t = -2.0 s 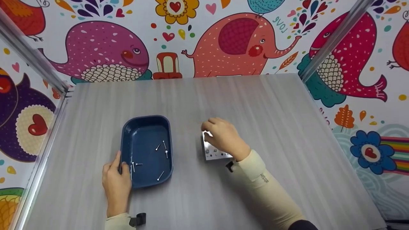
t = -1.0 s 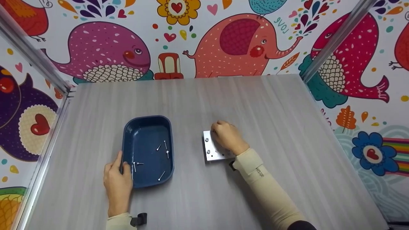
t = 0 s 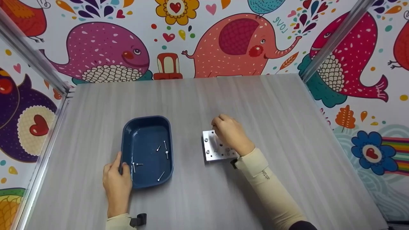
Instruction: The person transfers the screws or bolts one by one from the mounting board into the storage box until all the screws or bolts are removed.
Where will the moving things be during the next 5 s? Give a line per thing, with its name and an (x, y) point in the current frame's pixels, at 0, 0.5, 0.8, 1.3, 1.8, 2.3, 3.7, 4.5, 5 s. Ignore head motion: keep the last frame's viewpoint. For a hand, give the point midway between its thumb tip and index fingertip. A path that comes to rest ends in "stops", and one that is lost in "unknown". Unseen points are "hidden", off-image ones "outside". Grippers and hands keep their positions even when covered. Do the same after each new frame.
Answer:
short silver screw: (213, 127) (195, 131) (173, 142) (169, 145) (164, 148) (160, 150) stops
right hand: (214, 128) (193, 134) (173, 144) (162, 159) (164, 163) (179, 151) (224, 134) (225, 132) (224, 128)

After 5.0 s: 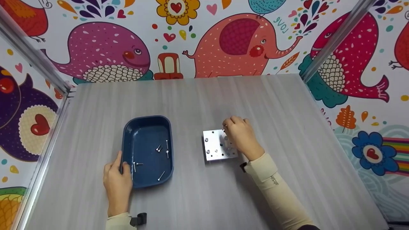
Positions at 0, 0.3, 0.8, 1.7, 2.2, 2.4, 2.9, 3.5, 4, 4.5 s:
long silver screw: (225, 130) (215, 130) (175, 144) (163, 161) (153, 174) (141, 175) stops
right hand: (224, 128) (214, 131) (175, 145) (152, 167) (156, 162) (164, 158) (202, 144) (217, 150) stops

